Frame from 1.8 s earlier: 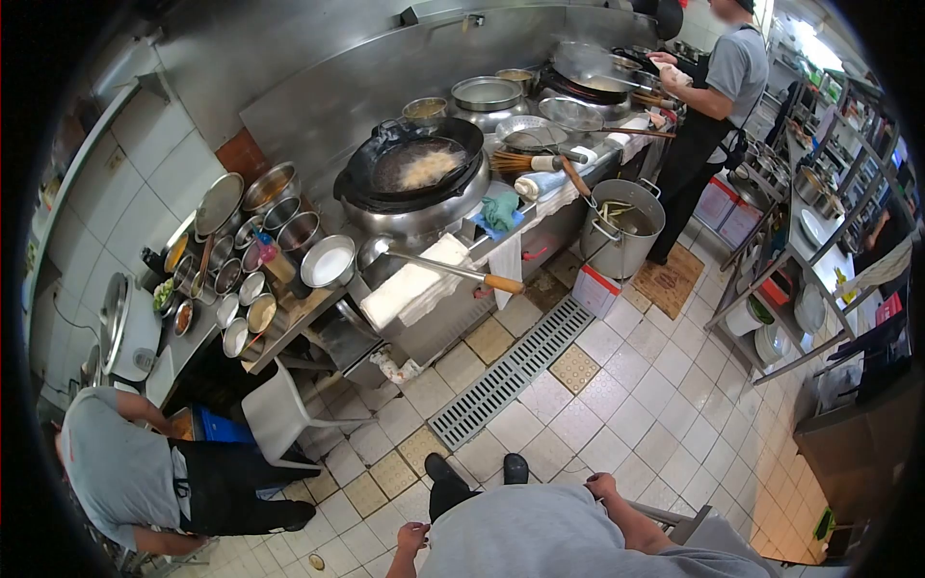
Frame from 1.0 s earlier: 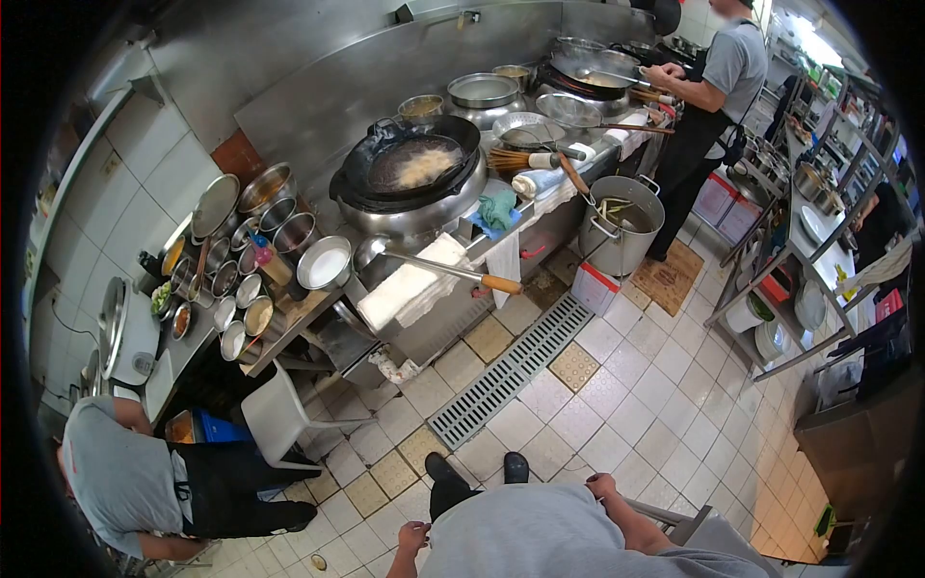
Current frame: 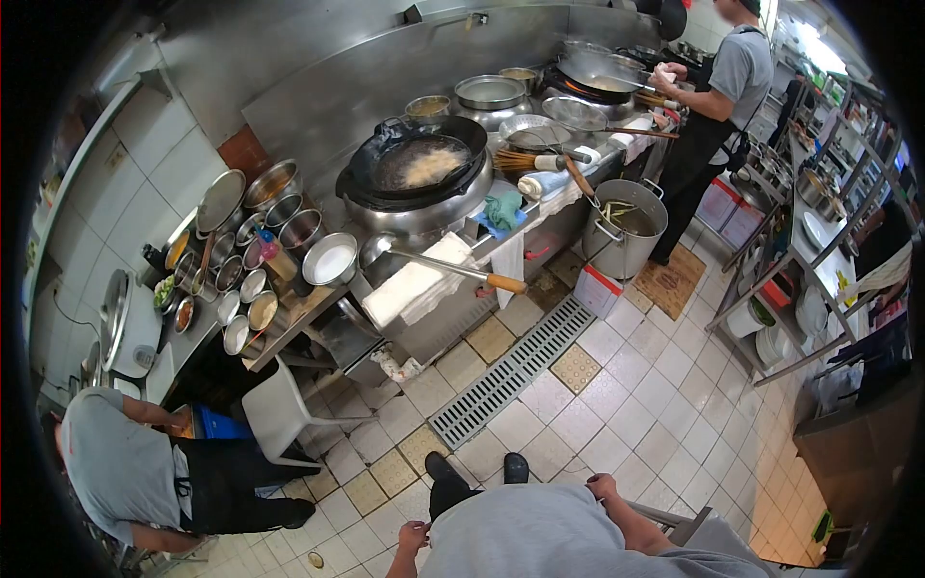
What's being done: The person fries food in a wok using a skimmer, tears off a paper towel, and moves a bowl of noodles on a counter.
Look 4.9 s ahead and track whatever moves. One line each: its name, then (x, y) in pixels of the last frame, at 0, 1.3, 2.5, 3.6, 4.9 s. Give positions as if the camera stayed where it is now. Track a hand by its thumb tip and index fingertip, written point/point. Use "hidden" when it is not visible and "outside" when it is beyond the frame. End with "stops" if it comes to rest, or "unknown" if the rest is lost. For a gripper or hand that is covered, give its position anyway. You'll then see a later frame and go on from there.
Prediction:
left hand: (431, 526)/(425, 524) (431, 526)/(424, 523) (427, 522)/(425, 525) (428, 524)/(427, 525) (443, 509)/(440, 508)

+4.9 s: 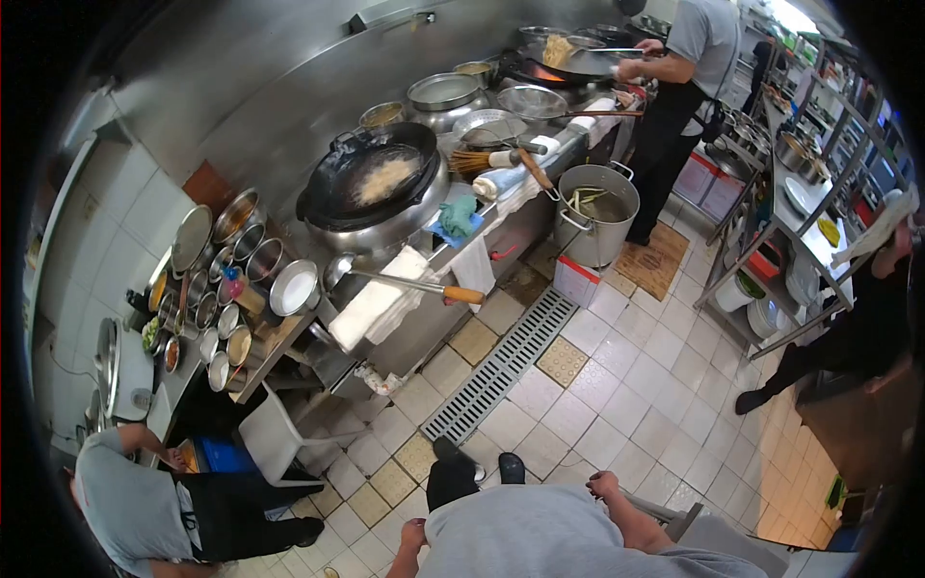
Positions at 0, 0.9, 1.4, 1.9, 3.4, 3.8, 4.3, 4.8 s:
wire mesh skimmer with wooden handle: (500, 137) (500, 137) (500, 137) (500, 137) (478, 51) (442, 69) (407, 135) (367, 148)
left hand: (428, 522)/(426, 520) (531, 371)/(525, 374) (543, 337)/(537, 343) (560, 342)/(558, 350) (619, 397)/(618, 403) (612, 361)/(611, 365) (622, 377)/(621, 381) (631, 375)/(631, 378)
right hand: (588, 485)/(590, 481) (654, 442)/(652, 445) (673, 380)/(671, 380) (689, 314)/(691, 321) (541, 102)/(544, 87) (529, 97)/(522, 89) (469, 123)/(474, 125) (464, 126)/(456, 127)

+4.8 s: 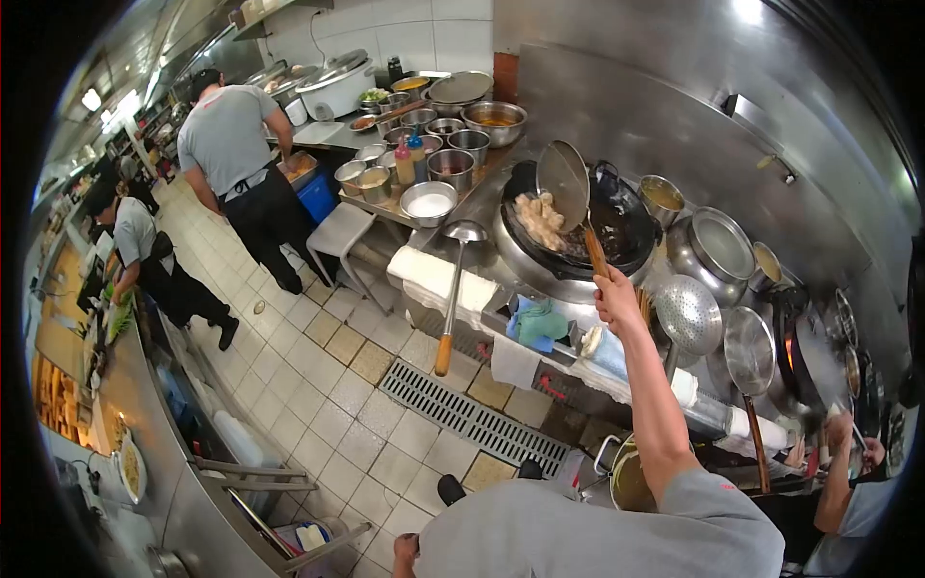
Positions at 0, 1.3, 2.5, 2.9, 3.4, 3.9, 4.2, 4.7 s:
wire mesh skimmer with wooden handle: (567, 194) (571, 193) (575, 193) (570, 189) (564, 195) (566, 201) (570, 196) (602, 195)
right hand: (599, 279)/(597, 271) (609, 275)/(607, 269) (605, 275)/(605, 273) (611, 287)/(618, 266) (606, 284)/(613, 261) (602, 287)/(609, 268) (604, 281)/(612, 261) (630, 281)/(630, 270)

